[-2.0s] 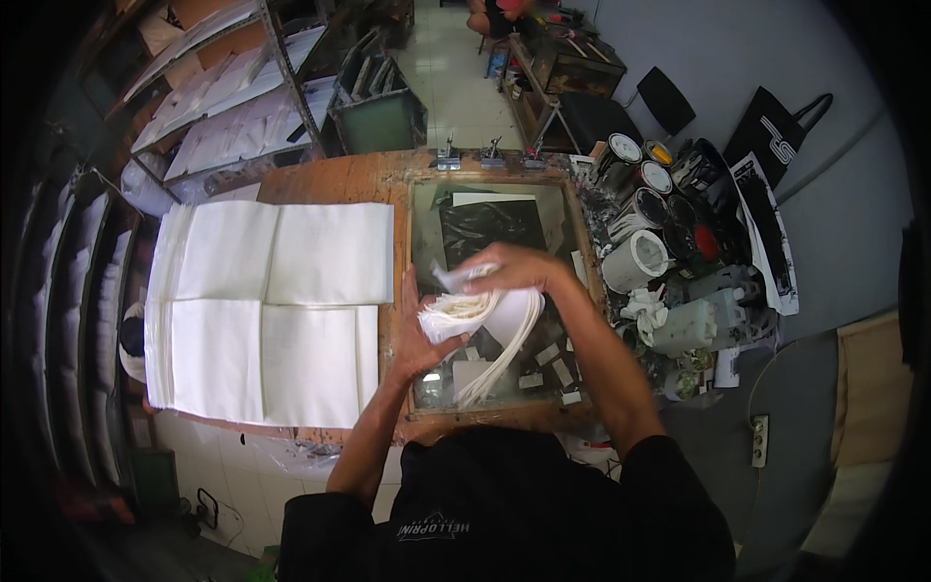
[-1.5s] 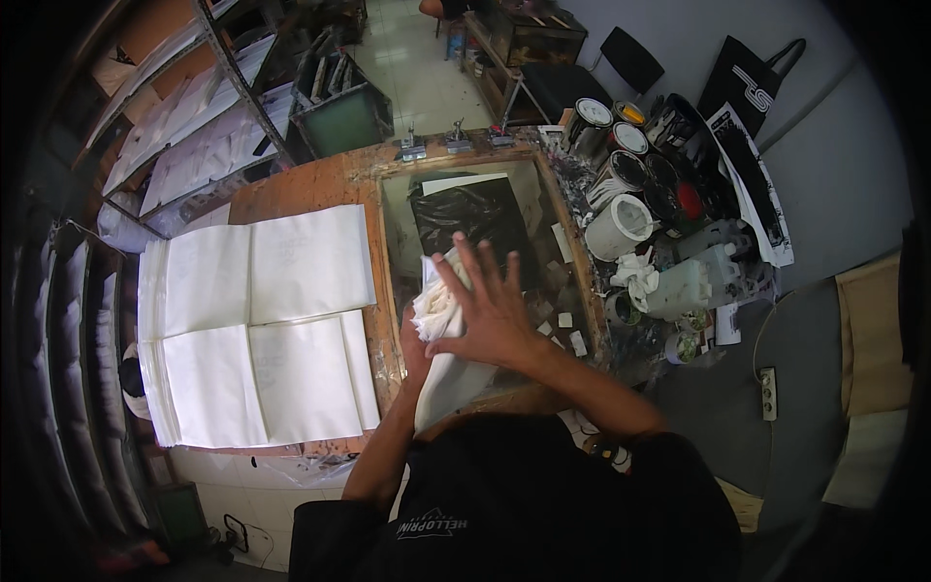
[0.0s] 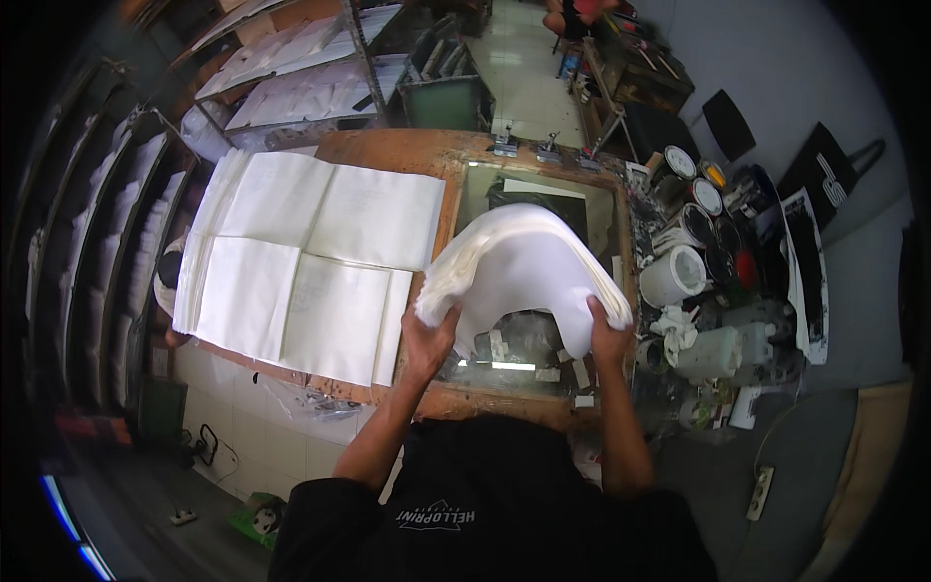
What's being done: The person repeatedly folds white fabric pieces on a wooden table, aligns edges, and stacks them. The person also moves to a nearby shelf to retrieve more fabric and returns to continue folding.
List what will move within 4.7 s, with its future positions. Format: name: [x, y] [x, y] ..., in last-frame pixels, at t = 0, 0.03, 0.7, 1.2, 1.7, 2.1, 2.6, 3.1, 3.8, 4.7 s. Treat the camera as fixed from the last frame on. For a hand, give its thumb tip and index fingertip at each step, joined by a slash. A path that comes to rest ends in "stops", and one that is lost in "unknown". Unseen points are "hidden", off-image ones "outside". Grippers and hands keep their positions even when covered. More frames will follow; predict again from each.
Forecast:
stack of white fabric pieces: [521, 259] [522, 263] [515, 185] [460, 120] [499, 121] [498, 100] [555, 105] [553, 230] [541, 302] [531, 255]
left hand: [460, 311]/[443, 286] [459, 318]/[440, 289] [409, 326]/[378, 302] [577, 312]/[514, 253] [596, 316]/[535, 251] [572, 323]/[532, 257] [589, 324]/[539, 262] [426, 267]/[489, 247] [462, 309]/[457, 289] [483, 299]/[449, 256]
right hand: [586, 301]/[606, 291] [586, 305]/[607, 293] [555, 101]/[541, 74] [496, 30]/[488, 11] outside outside [562, 8]/outside [665, 91]/[691, 53] [617, 276]/[619, 262] [596, 288]/[602, 269]

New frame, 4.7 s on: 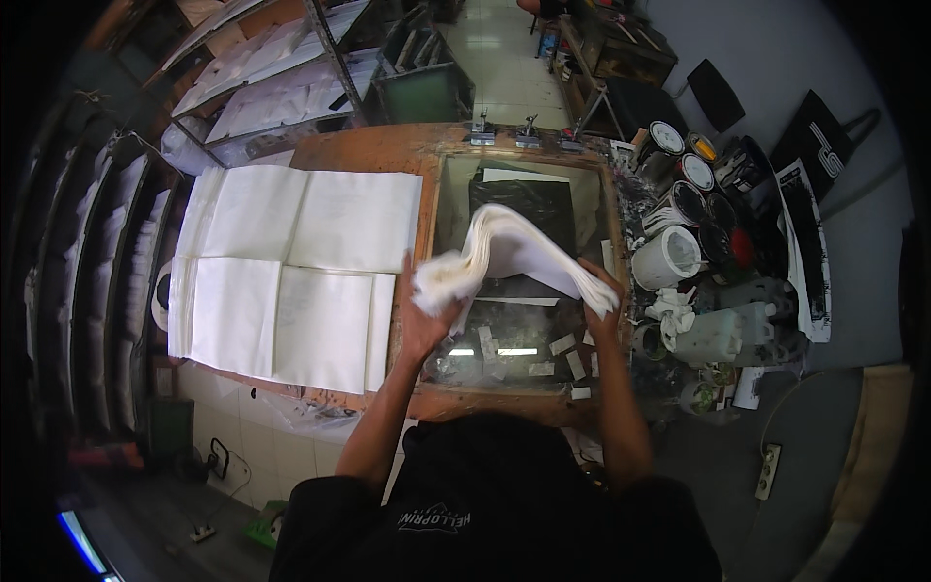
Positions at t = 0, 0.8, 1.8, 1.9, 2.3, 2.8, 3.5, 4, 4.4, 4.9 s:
stack of white fabric pieces: [509, 250] [499, 302] [485, 310] [486, 311] [491, 328] [478, 308] [501, 272] [508, 286] [491, 299] [512, 283]
single white fabric sheet: hidden hidden [601, 210] [609, 182] [497, 285] hidden hidden hidden hidden hidden
left hand: [464, 300]/[426, 258] [443, 314]/[429, 290] [423, 331]/[417, 318] [425, 331]/[420, 316] [410, 318]/[422, 316] [445, 327]/[392, 309] [410, 291]/[477, 289] [429, 316]/[422, 291] [430, 306]/[401, 280] [445, 290]/[410, 250]
right hand: [580, 278]/[585, 257] [574, 291]/[579, 287] [627, 142]/[629, 140] [676, 91]/[674, 102] [597, 245]/[596, 247] [536, 304]/[569, 297] [498, 221]/[489, 145] [589, 279]/[600, 247] [560, 284]/[572, 275] [577, 285]/[577, 263]

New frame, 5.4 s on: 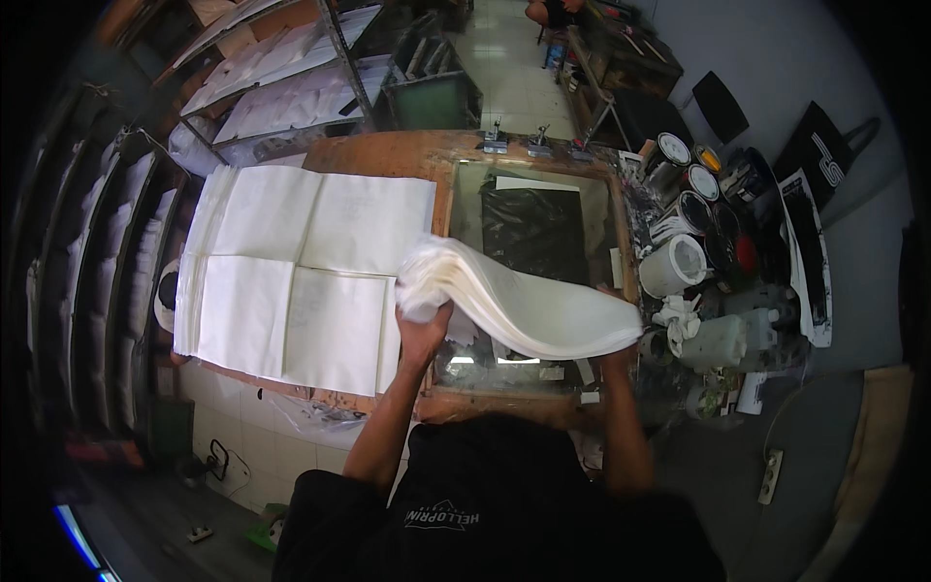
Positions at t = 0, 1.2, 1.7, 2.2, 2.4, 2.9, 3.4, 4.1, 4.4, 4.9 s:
stack of white fabric pieces: [521, 308] [522, 268] [538, 282] [515, 267] [520, 296] [529, 249] [533, 258] [503, 308] [512, 266] [514, 285]
left hand: [452, 306]/[425, 274] [463, 321]/[409, 278] [467, 324]/[448, 296] [465, 295]/[449, 271] [454, 304]/[438, 284] [453, 305]/[430, 282] [472, 307]/[448, 283] [483, 315]/[471, 306] [498, 319]/[476, 296] [524, 329]/[501, 293]
right hand: [597, 310]/[601, 293] [598, 290]/[602, 280] [585, 299]/[598, 288] [590, 299]/[595, 279] [582, 301]/[588, 290] [603, 297]/[608, 285] [592, 296]/[605, 287] [532, 305]/[554, 298] [525, 305]/[548, 289] [503, 298]/[521, 221]

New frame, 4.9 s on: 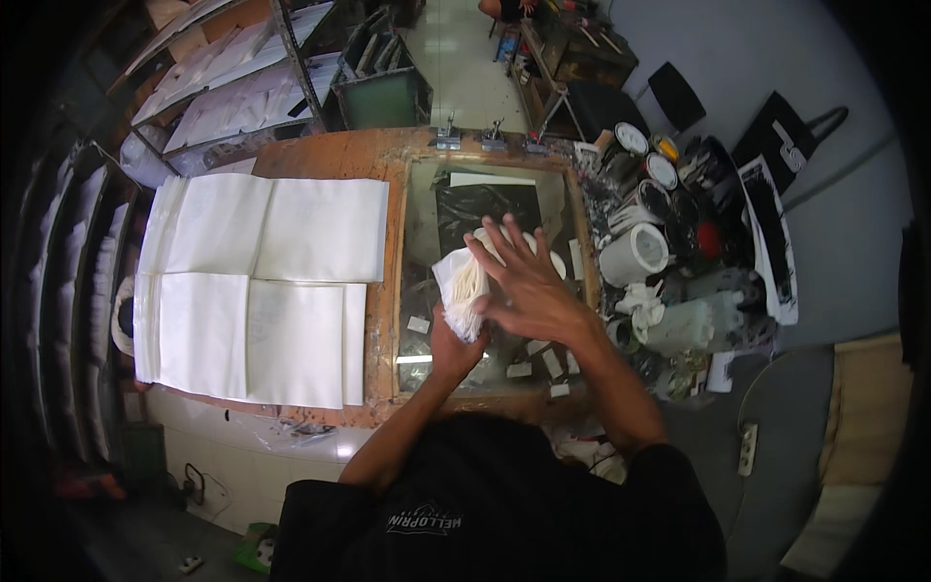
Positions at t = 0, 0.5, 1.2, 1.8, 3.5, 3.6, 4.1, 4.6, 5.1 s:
stack of white fabric pieces: [473, 284] [491, 283] [464, 309] [466, 306] [468, 320] [469, 320] [467, 321] [469, 314] [475, 311]
left hand: [486, 328]/[460, 293] [485, 323]/[450, 292] [444, 327]/[397, 305] [437, 323]/[396, 300] [415, 318]/[371, 291] [425, 316]/[384, 289] [459, 303]/[449, 271] [415, 323]/[380, 296] [414, 314]/[380, 296]
right hand: [466, 302]/[481, 220] [548, 298]/[576, 253] [501, 306]/[525, 279] [476, 309]/[485, 296] [527, 327]/[531, 325] [527, 327]/[531, 325] [528, 331]/[529, 329] [525, 326]/[535, 324] [535, 317]/[544, 308]

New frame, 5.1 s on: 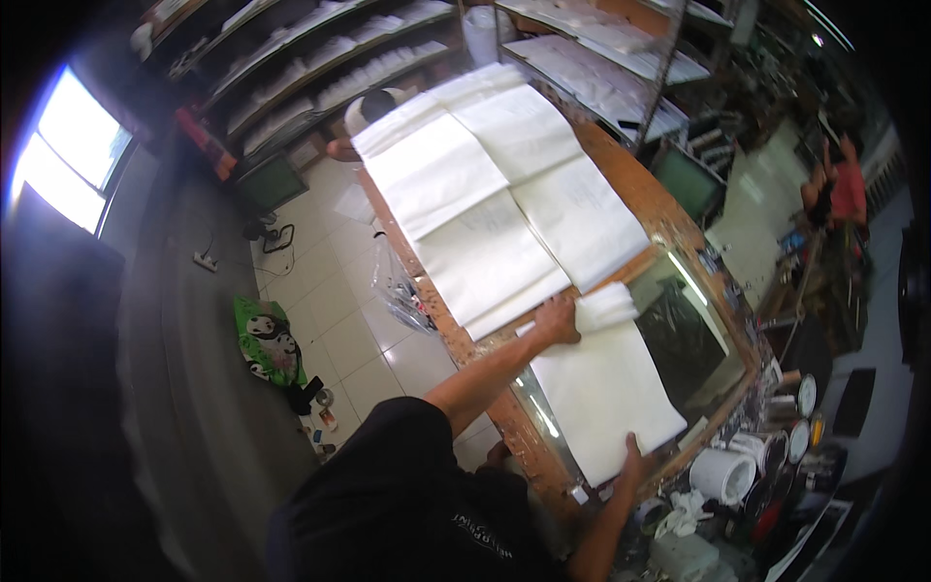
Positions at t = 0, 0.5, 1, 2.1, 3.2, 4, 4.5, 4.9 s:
stack of white fabric pieces: [604, 386] [585, 369] [297, 301] [286, 146] [333, 85] stops
left hand: [571, 338]/[565, 302] [511, 327]/[506, 286] [295, 325]/[289, 315] [278, 168]/[278, 171] [326, 101]/[322, 105] [322, 114]/[313, 117] [323, 109]/[315, 112] [329, 104]/[327, 103]
right hand: [628, 437]/[638, 439] [659, 432]/[679, 423] [366, 307]/[374, 299] [323, 147]/[329, 147] [365, 82]/[373, 80] [366, 77]/[363, 75] [344, 90]/[346, 89] [342, 95]/[344, 93]

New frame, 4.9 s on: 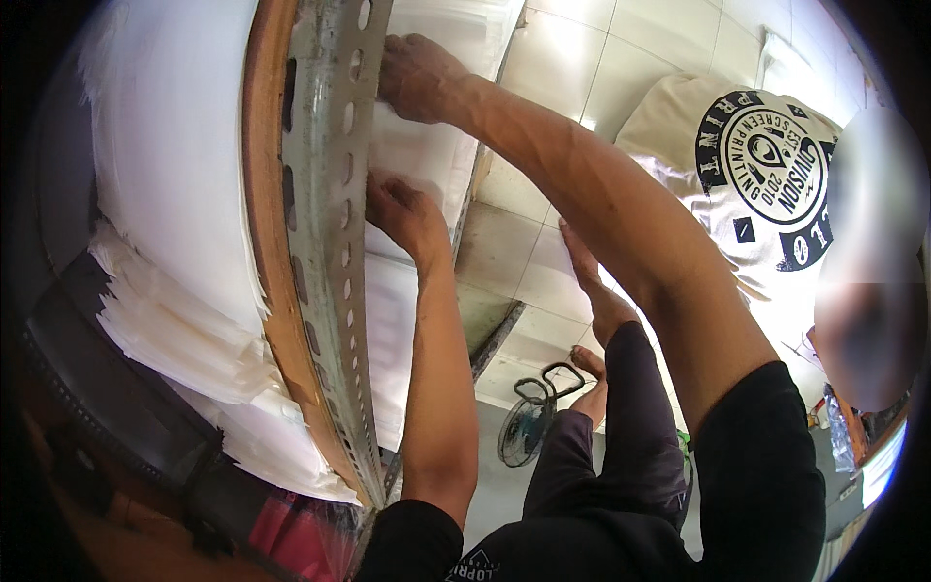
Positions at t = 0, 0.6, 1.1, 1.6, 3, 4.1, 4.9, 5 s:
stack of white fabric pieces: [419, 145] [427, 171] [427, 171] hidden hidden hidden hidden hidden
bundle of white fabric pieces: hidden hidden hidden [137, 524] hidden hidden [254, 559] [238, 576]
left hand: [400, 176]/[367, 170] [403, 195]/[353, 208] [447, 217]/[396, 210] [491, 490]/[472, 476] [226, 534]/[225, 533] [198, 530]/[189, 524] outside outside
right hand: [381, 95]/[369, 77] [381, 83]/[371, 58] [412, 80]/[408, 64] [598, 361]/[599, 351] [657, 425]/[679, 364] [524, 567]/[518, 557] outside outside

